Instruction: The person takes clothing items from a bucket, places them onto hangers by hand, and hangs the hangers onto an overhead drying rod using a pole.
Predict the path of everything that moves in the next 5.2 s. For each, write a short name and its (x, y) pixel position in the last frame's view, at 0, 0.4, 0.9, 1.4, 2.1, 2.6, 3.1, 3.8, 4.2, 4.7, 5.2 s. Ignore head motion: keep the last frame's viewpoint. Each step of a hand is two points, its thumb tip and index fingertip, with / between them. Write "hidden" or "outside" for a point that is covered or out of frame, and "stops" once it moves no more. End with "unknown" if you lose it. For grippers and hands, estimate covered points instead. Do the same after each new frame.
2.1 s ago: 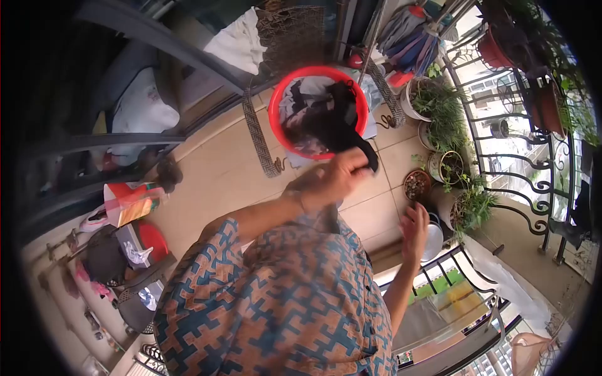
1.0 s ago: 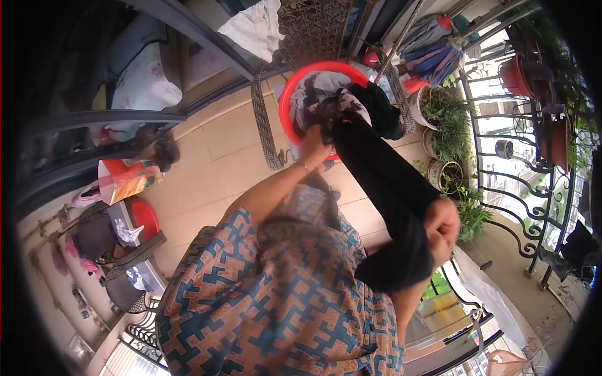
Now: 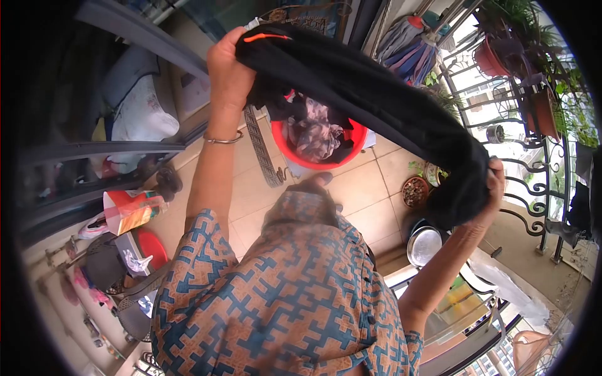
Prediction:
black trousers with orange mark: (367, 94) (414, 144) (476, 268) (461, 249) (424, 230) (452, 262) (453, 287) (439, 295) (443, 292) (443, 282) (446, 273)
left hand: (264, 44)/(267, 36) (388, 148)/(419, 106) (537, 248)/(534, 246) (492, 230)/(488, 223) (406, 202)/(400, 204) (464, 238)/(469, 237) (463, 270)/(470, 272) (451, 277)/(457, 276) (451, 279)/(456, 278) (452, 268)/(457, 267) (456, 257)/(461, 256)
right hand: (489, 175)/(489, 162) (493, 219)/(498, 211) (434, 279)/(451, 251) (473, 271)/(470, 272) (453, 262)/(450, 261) (440, 284)/(443, 278) unknown

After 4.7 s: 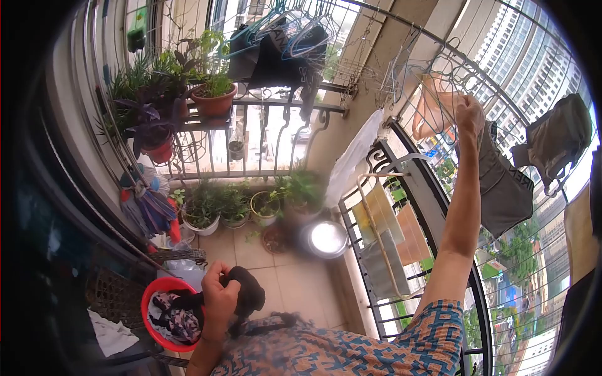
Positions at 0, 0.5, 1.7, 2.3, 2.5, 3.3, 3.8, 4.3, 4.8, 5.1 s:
black trousers with orange mark: (245, 291) (240, 286) (207, 266) (216, 290) (213, 286) (259, 281) (206, 275) (129, 338) (122, 347) (114, 344)
lavender wire hanger: (451, 99) (461, 130) (298, 222) (226, 275) (224, 274) (264, 258) (204, 247) (125, 341) (122, 368) (112, 360)
metal clothes pole: (108, 230) (108, 230) (108, 230) (108, 230) (108, 230) (108, 230) (108, 230) (108, 230) (108, 230) (45, 216)
left hand: (233, 282)/(230, 279) (227, 276)/(227, 272) (193, 243)/(190, 232) (161, 267)/(160, 260) (160, 268)/(159, 262) (238, 265)/(223, 254) (164, 250)/(151, 251) (103, 366)/(98, 372) outside unknown
right hand: (461, 97)/(461, 98) (480, 152)/(477, 150) (330, 232)/(314, 239) (257, 261)/(260, 267) (255, 261)/(260, 265) (273, 246)/(278, 247) (323, 178)/(313, 167) (164, 206)/(164, 203) (97, 228)/(97, 212) (95, 215)/(96, 215)

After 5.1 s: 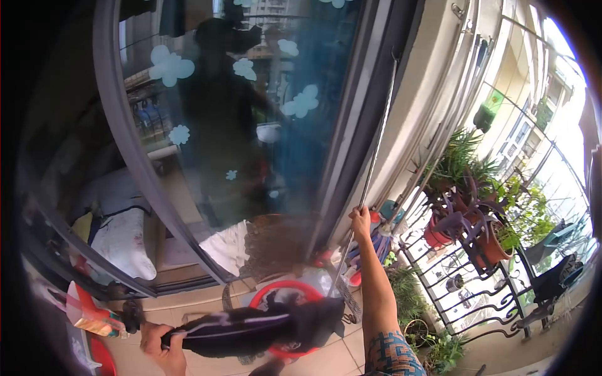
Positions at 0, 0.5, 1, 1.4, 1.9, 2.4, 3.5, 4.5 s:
black trousers with orange mark: (263, 329) (370, 310) (480, 283) (549, 272) (568, 299) hidden hidden hidden
lavender wire hanger: (235, 325) (384, 252) (584, 211) hidden hidden hidden hidden hidden
metal clothes pole: (370, 183) (500, 331) hidden hidden hidden hidden hidden hidden
left hand: (178, 333)/(170, 331) (295, 252)/(275, 245) (570, 154)/(548, 133) unknown
right hand: (355, 208)/(355, 208) (490, 328)/(488, 320) unknown

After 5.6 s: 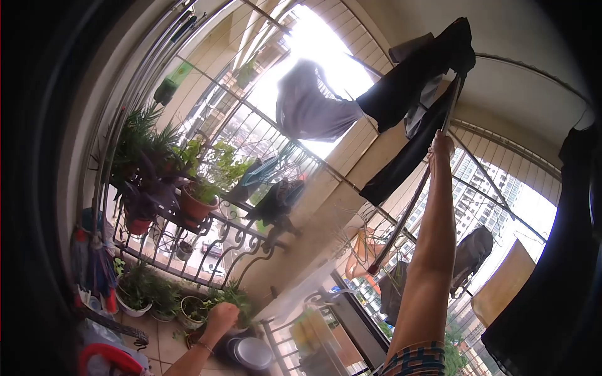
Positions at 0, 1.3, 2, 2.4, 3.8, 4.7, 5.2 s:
black trousers with orange mark: (433, 75) (442, 101) hidden hidden hidden hidden hidden
metal clothes pole: (425, 179) (397, 207) (327, 328) outside outside hidden hidden
left hand: (236, 310)/(235, 311) (199, 346)/(199, 350) (192, 370)/(193, 373) outside outside unknown
right hand: (438, 129)/(432, 139) (418, 167)/(412, 171) (299, 345)/(302, 343) outside outside outside outside

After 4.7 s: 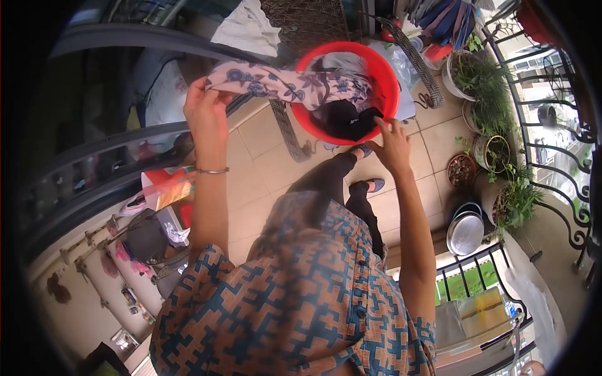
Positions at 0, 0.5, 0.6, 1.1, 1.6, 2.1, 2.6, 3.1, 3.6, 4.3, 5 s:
pink floral garment: (287, 85) (297, 70) (313, 69) (329, 64) stops
black trousers with grey waistband: (350, 119) (345, 114) (342, 110) (331, 91) outside (435, 117) (500, 268) (465, 298) (478, 272) (502, 222) (467, 222)
grey garment: (340, 66) (340, 66) (340, 66) (340, 66) (340, 66) (322, 105) (337, 103) (347, 113) stops
left hand: (215, 85)/(211, 77) (252, 62)/(250, 53) (283, 67)/(280, 59) (344, 154)/(331, 134) (345, 152)/(331, 128) (318, 129)/(310, 117) (311, 116)/(305, 109) (377, 160)/(383, 152) (376, 135)/(387, 114) (477, 265)/(489, 251) (509, 190)/(521, 218)
right hand: (373, 141)/(378, 125) (362, 141)/(367, 136) (362, 136)/(368, 133) (345, 99)/(347, 100) unknown

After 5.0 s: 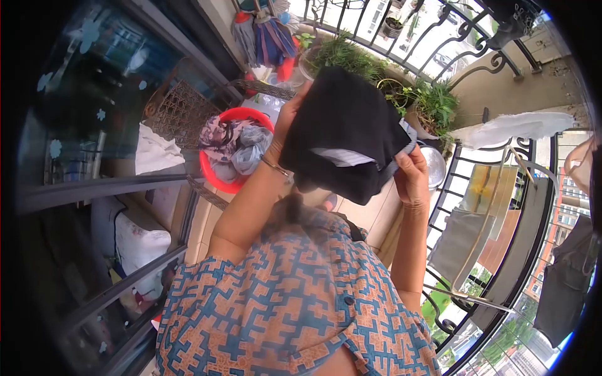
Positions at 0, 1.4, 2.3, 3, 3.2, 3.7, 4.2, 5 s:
black trousers with grey waistband: (343, 132) (396, 99) (406, 118) (401, 137) (400, 139) (418, 141) (435, 134) (413, 117)
blue wire hanger: hidden hidden hidden hidden hidden hidden (544, 213) (492, 233)
left hand: (307, 84)/(335, 84) (396, 112)/(374, 97) (394, 66)/(414, 74) (377, 60)/(405, 64) (369, 61)/(398, 66) (378, 54)/(418, 69) (399, 53)/(441, 75) (379, 49)/(423, 62)
right hand: (400, 154)/(397, 135) (301, 84)/(293, 66) (428, 148)/(438, 122) unknown

